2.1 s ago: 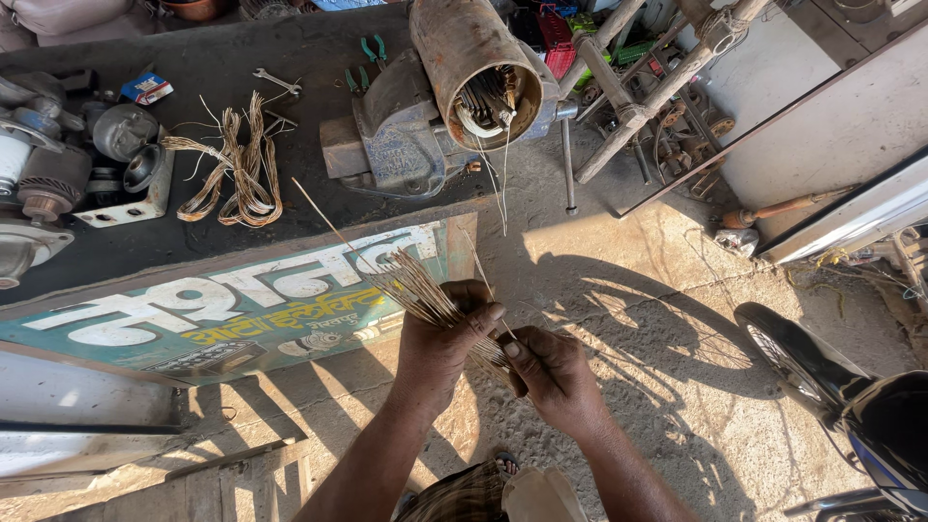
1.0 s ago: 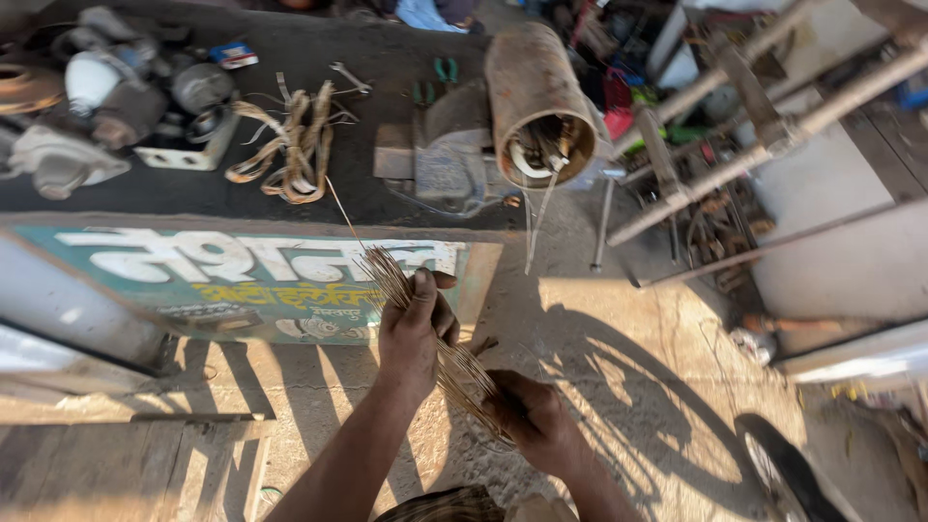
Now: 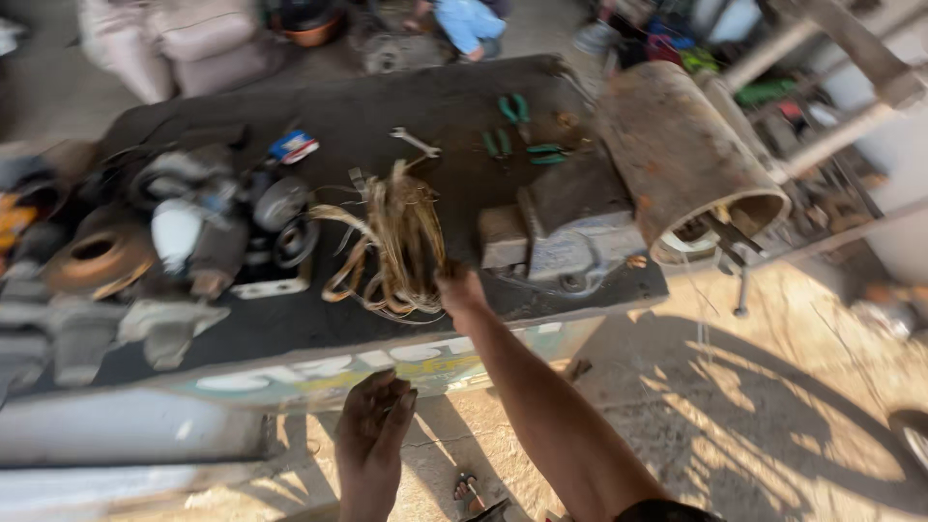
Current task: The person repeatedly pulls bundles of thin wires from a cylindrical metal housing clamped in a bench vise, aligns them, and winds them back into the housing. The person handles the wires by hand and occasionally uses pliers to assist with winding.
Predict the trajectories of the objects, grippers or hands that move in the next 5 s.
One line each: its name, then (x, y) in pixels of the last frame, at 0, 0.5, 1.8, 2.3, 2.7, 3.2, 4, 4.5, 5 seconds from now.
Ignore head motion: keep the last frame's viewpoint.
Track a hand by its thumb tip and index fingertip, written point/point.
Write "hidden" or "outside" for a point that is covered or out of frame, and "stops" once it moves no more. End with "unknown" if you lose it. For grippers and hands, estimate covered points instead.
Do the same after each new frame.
bundle of thin copper wires: (410, 244) (434, 185) stops
left hand: (405, 403)/(394, 376) (518, 353)/(517, 339) (676, 235)/(675, 203) (693, 264)/(705, 243) (661, 270)/(660, 264) (697, 170)/(701, 167) (779, 145)/(788, 128) stops
right hand: (435, 265)/(435, 264) (655, 317)/(653, 313) (700, 233)/(699, 207) (729, 244)/(745, 223) (737, 230)/(733, 206) (711, 246)/(746, 190) (708, 235)/(729, 203) (731, 228)/(764, 189) (748, 231)/(761, 197)

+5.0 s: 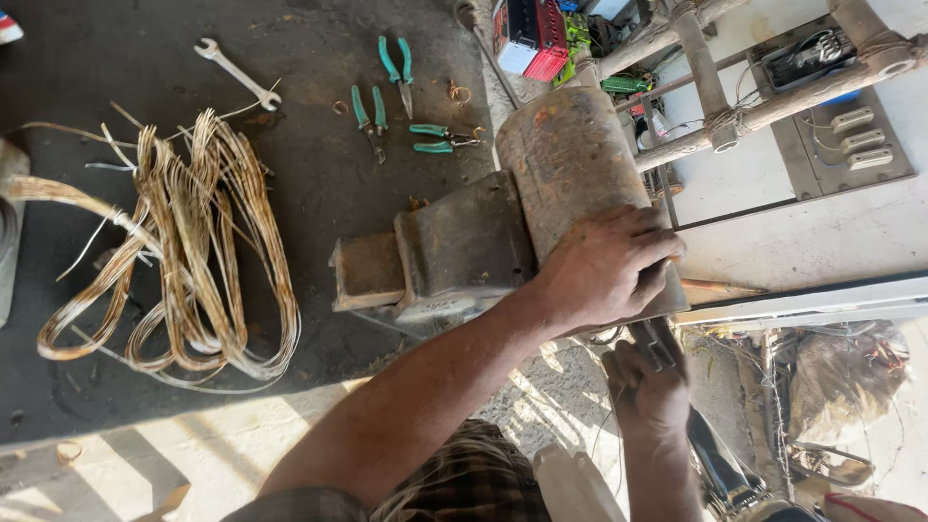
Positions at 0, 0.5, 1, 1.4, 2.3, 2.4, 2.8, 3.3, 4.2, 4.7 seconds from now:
bundle of thin copper and white wires: hidden hidden hidden hidden (636, 292) (637, 293) (662, 315) (681, 473) outside outside
left hand: (663, 272)/(674, 256) (658, 265)/(669, 251) (623, 263)/(633, 240) (699, 268)/(678, 235) (704, 226)/(670, 187) (703, 228)/(668, 193) (715, 226)/(684, 206) (668, 260)/(615, 216) outside outside
right hand: (624, 353)/(634, 312) (624, 365)/(637, 300) (612, 333)/(602, 315) (568, 321)/(560, 291) (592, 316)/(577, 303) (590, 317)/(580, 306) (618, 323)/(600, 316) (624, 514)/(635, 497) outside outside

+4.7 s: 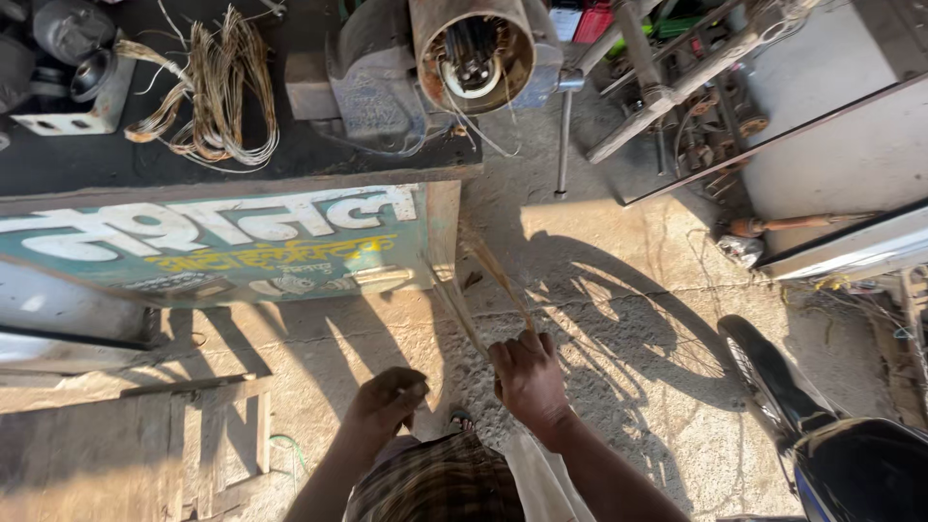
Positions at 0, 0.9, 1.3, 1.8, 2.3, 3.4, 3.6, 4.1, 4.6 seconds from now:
bundle of thin copper and white wires: (493, 307) (390, 343) (374, 349) (382, 293) (395, 311) (391, 271) (375, 286) (368, 292) (414, 284)
left hand: (424, 387)/(417, 387) (350, 255)/(364, 251) (360, 267)/(364, 265) (371, 348)/(371, 333) (405, 311)/(406, 334) (413, 298)/(421, 294) (379, 272)/(386, 268) (379, 285)/(377, 275) (402, 302)/(405, 290)
right hand: (498, 358)/(501, 363) (402, 380)/(424, 383) (400, 393)/(411, 368) (397, 373)/(411, 373) (389, 382)/(403, 374) (418, 328)/(413, 344) (415, 340)/(419, 355) (412, 330)/(413, 352) (426, 333)/(425, 351)

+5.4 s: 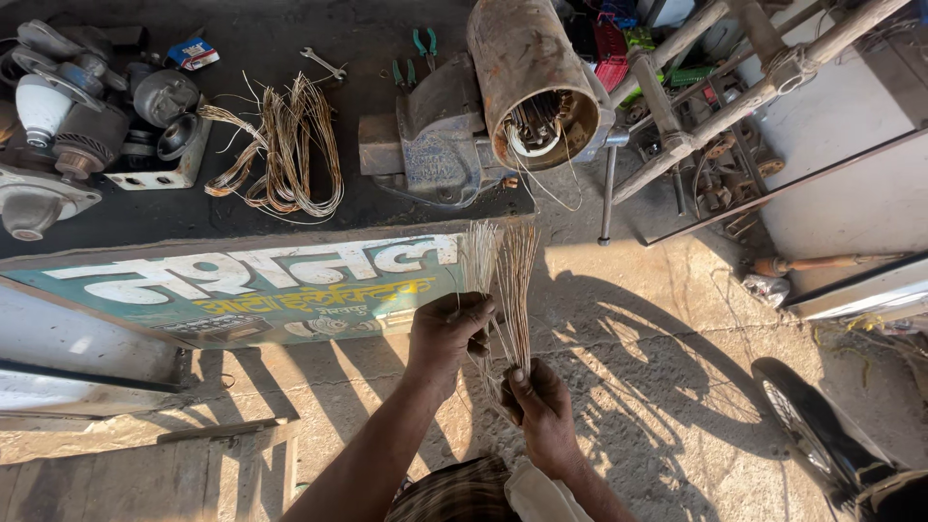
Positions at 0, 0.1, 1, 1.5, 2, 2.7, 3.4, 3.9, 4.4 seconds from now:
left hand: (488, 304)/(491, 302) (484, 305)/(487, 306) (493, 313)/(492, 315) (491, 311)/(496, 309) (502, 317)/(501, 318) (496, 319)/(498, 318) (494, 319)/(492, 320) stops

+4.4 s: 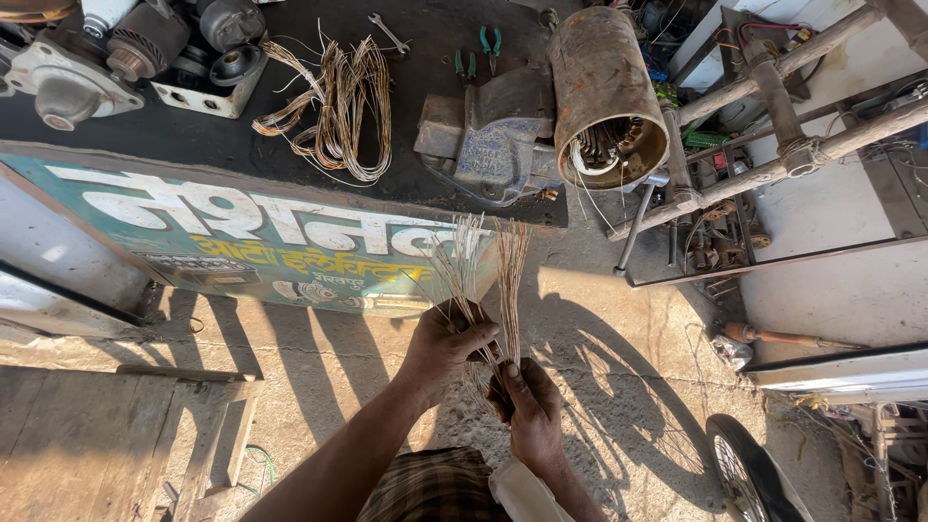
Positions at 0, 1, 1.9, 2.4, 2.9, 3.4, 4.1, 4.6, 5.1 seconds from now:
bundle of thin copper and white wires: (489, 316) (472, 324) (477, 314) (470, 321) (472, 320) (492, 319) (539, 324) (535, 322) (439, 308)
left hand: (493, 326)/(491, 323) (476, 333)/(471, 319) (481, 324)/(461, 332) (483, 327)/(483, 323) (487, 328)/(484, 328) (495, 326)/(488, 326) (549, 328)/(539, 331) (554, 325)/(549, 326) (455, 311)/(451, 311)
right hand: (514, 363)/(503, 380) (504, 351)/(490, 354) (511, 355)/(503, 379) (508, 362)/(500, 385) (517, 355)/(508, 378) (527, 353)/(520, 374) (571, 357)/(567, 378) (572, 355)/(563, 377) (482, 339)/(475, 360)

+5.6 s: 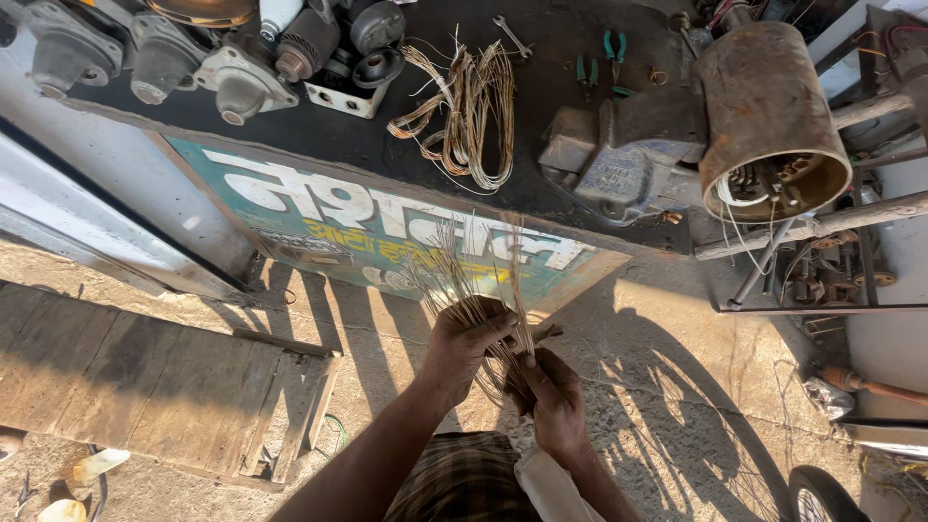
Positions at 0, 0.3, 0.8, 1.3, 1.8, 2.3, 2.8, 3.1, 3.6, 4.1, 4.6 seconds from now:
bundle of thin copper and white wires: (489, 316) (451, 288) (438, 259) (440, 249) (436, 248) (445, 247) (442, 251) (440, 252) (437, 256) stops
left hand: (512, 319)/(514, 321) (465, 291)/(467, 292) (447, 261)/(437, 255) (464, 242)/(459, 246) (460, 242)/(455, 244) (459, 245)/(453, 249) (457, 249)/(456, 248) (455, 253)/(451, 253) (453, 260)/(434, 250) (453, 260)/(435, 248) (452, 250)/(449, 252)
right hand: (532, 353)/(520, 375) (493, 322)/(481, 345) (476, 292)/(471, 315) (485, 275)/(479, 296) (486, 272)/(477, 286) (498, 264)/(490, 275) (493, 264)/(487, 277) (492, 263)/(486, 275) (491, 270)/(485, 281) stops

